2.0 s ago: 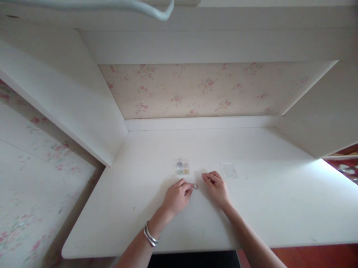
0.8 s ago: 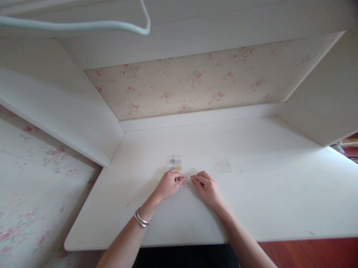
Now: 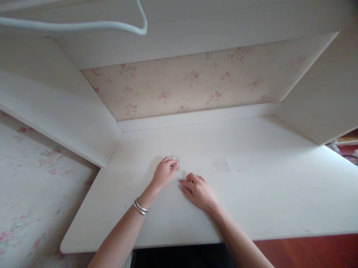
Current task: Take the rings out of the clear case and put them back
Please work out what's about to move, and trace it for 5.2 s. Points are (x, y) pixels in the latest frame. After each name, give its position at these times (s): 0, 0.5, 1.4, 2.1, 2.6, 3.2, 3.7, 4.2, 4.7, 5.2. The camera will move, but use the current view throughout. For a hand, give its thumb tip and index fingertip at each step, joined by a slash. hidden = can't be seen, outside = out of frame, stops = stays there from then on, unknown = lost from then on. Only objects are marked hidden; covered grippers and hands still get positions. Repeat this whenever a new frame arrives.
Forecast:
left hand: (177, 164)/(179, 165) (174, 156)/(176, 157) (175, 163)/(175, 160) (165, 164)/(166, 162) (158, 171)/(161, 170) (157, 172)/(159, 170) (172, 181)/(175, 181) (185, 184)/(188, 184) (180, 172)/(182, 173) (175, 158)/(178, 160)
right hand: (184, 187)/(180, 183) (186, 185)/(183, 187) (187, 181)/(184, 182) (190, 177)/(186, 176) (176, 159)/(175, 159) (178, 157)/(175, 159) (192, 169)/(187, 170) (193, 185)/(188, 184) (191, 188)/(187, 190) (191, 188)/(188, 191)

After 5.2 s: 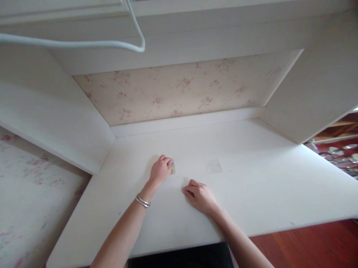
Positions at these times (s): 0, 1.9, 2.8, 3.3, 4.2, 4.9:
clear plastic ring case: (171, 167) hidden (175, 178) (175, 181) (174, 182) (176, 187)
clear plastic case lid: (214, 167) (216, 170) (177, 176) (175, 179) (173, 180) (174, 185)
right hand: (187, 191)/(184, 193) (209, 170)/(208, 165) (182, 170)/(180, 173) (181, 174)/(180, 181) (179, 171)/(177, 169) (178, 172)/(176, 176)

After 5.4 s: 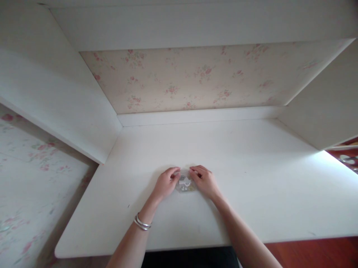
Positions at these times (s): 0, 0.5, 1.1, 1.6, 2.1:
clear plastic ring case: (185, 183) (185, 183) (181, 181) (217, 159) (252, 149)
clear plastic case lid: (185, 181) (185, 181) (181, 178) (217, 157) (253, 147)
left hand: (181, 175)/(182, 169) (186, 195)/(186, 172) (183, 201)/(182, 168) (176, 177)/(178, 167) (173, 170)/(175, 168)
right hand: (193, 172)/(189, 170) (191, 190)/(189, 172) (179, 184)/(186, 167) (213, 162)/(217, 150) (248, 148)/(258, 143)

